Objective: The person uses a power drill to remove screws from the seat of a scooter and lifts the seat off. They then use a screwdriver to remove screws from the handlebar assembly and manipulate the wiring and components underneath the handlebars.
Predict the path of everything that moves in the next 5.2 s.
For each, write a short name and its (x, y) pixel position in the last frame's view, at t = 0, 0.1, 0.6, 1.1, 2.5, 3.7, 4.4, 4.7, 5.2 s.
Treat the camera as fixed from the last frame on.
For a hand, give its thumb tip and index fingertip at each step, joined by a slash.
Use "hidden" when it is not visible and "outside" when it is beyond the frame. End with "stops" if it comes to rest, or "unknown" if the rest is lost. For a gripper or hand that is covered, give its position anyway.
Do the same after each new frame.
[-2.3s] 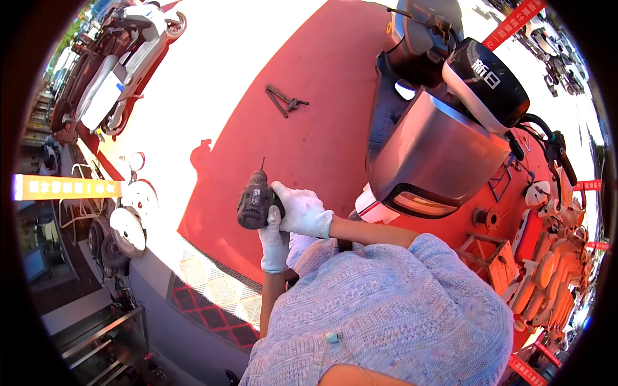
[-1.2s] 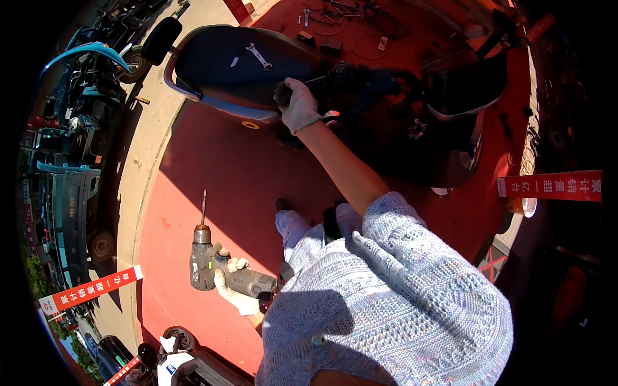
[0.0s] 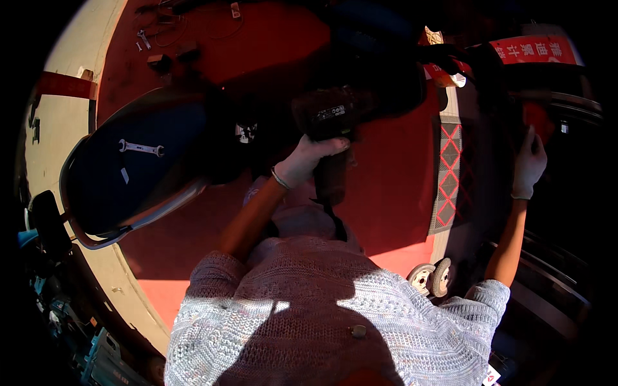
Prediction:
dark gray cordless power drill: (328, 121) (338, 113) (344, 107) (345, 107) (338, 97) (325, 123) (331, 124) stops
left hand: (345, 143)/(354, 133) (354, 131)/(363, 121) (357, 123)/(367, 110) (360, 123)/(369, 110) (351, 113)/(358, 102) (336, 139)/(349, 127) (342, 142)/(352, 128) stops
right hand: (528, 127)/(524, 127) (529, 130)/(525, 129) (533, 136)/(525, 139) (533, 136)/(525, 139) (531, 134)/(524, 138) (388, 126)/(380, 117) (392, 114)/(381, 110) stops

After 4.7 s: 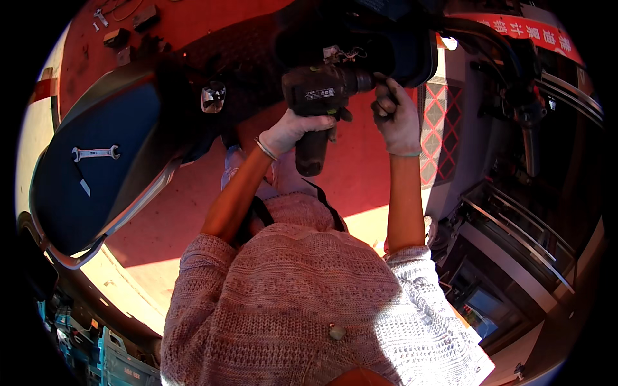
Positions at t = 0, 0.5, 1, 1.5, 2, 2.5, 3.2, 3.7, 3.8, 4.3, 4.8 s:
dark gray cordless power drill: (317, 97) (319, 101) (319, 98) (316, 97) (275, 108) (256, 145) (279, 126) (304, 90) (305, 88) (311, 88) (317, 87)
left hand: (332, 120)/(342, 101) (334, 123)/(345, 101) (336, 121)/(344, 105) (331, 118)/(340, 104) (286, 131)/(303, 112) (268, 161)/(277, 145) (289, 134)/(296, 121) (311, 101)/(318, 91) (312, 99)/(318, 90) (315, 100)/(320, 91) (320, 99)/(327, 90)
right hand: (390, 84)/(375, 78) (395, 86)/(378, 82) (410, 112)/(396, 106) (410, 124)/(397, 116) (392, 85)/(355, 80) (342, 106)/(334, 111) (313, 105)/(303, 99) (340, 74)/(332, 73) (345, 74)/(336, 72) (345, 80)/(340, 71) (355, 81)/(343, 77)

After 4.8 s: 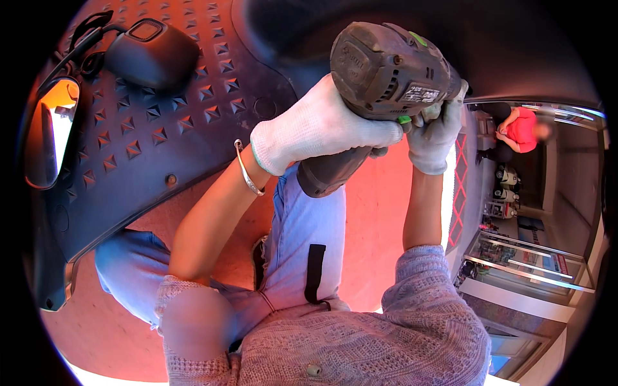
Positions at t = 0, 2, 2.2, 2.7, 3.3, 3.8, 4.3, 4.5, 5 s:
dark gray cordless power drill: (381, 89) (282, 86) (244, 112) (228, 164) (262, 154) (257, 156) (252, 153) stops
small metal screw: hidden (462, 81) (419, 83) hidden hidden hidden hidden hidden hidden
left hand: (394, 131)/(410, 102) (315, 128)/(342, 94) (269, 155)/(300, 115) (254, 198)/(270, 161) (286, 182)/(297, 156) (284, 184)/(290, 157) (284, 186)/(289, 163) stops
right hand: (464, 91)/(431, 80) (471, 110)/(411, 86) (457, 95)/(387, 73) (347, 139)/(324, 139) (343, 116)/(323, 103) (341, 119)/(321, 109) (351, 129)/(330, 122) (357, 135)/(337, 127) (358, 139)/(338, 132)

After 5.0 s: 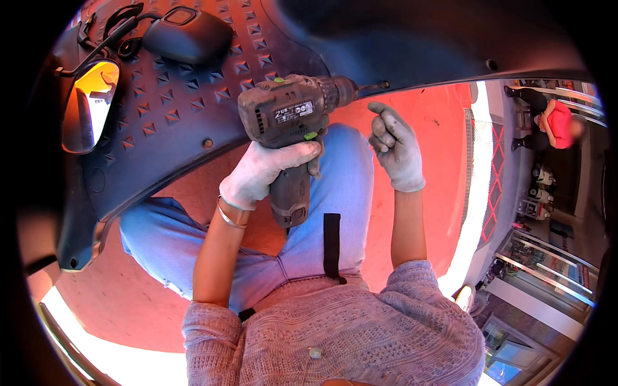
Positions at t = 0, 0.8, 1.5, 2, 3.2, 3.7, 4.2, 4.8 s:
dark gray cordless power drill: (289, 119) (251, 147) (215, 10) (244, 6) stops
small metal screw: (383, 85) (359, 96) hidden hidden hidden hidden hidden hidden
left hand: (316, 147)/(321, 132) (274, 177)/(290, 147) outside (239, 113)/(237, 79) (274, 143)/(277, 107) unknown
right hand: (389, 112)/(371, 107) (374, 83)/(349, 92) (374, 125)/(352, 116) (368, 122)/(357, 109) (243, 114)/(211, 188) unknown

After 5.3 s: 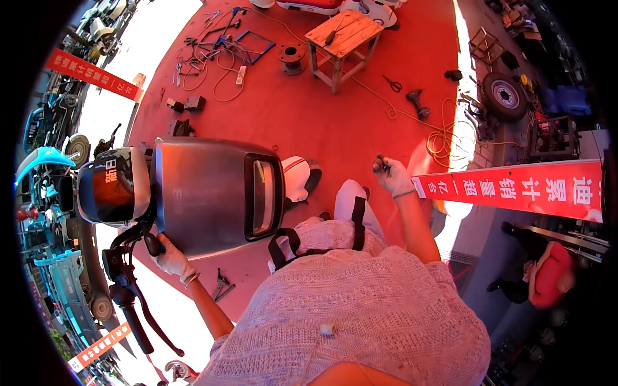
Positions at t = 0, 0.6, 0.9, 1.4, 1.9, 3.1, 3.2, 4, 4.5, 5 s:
left hand: (159, 233)/(157, 243) (155, 276)/(157, 287) (155, 291)/(163, 307) (160, 252)/(159, 270) (162, 243)/(159, 248) (166, 244)/(163, 248) (168, 245)/(163, 249) (193, 137)/(191, 136) (208, 150)/(201, 158) (203, 149)/(199, 158)
right hand: (383, 158)/(379, 154) (351, 46)/(348, 46) (353, 38)/(351, 40) (336, 56)/(333, 60) (157, 171)/(154, 164) (158, 176)/(160, 170) (158, 176)/(161, 170) (237, 149)/(234, 153) (221, 152)/(227, 157) (220, 149)/(226, 155)

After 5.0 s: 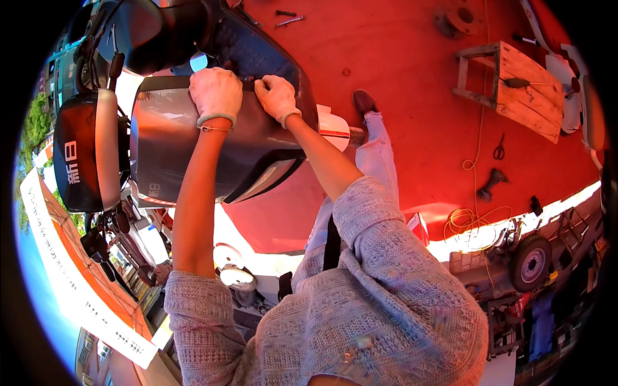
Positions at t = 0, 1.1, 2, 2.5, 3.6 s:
left hand: (231, 75)/(221, 82) (268, 117)/(262, 112) (343, 258)/(346, 252) (268, 256)/(273, 249) (229, 198)/(220, 188)
right hand: (258, 80)/(263, 87) (276, 74)/(283, 79) (181, 183)/(169, 194) (227, 200)/(218, 200) (393, 182)/(399, 176)

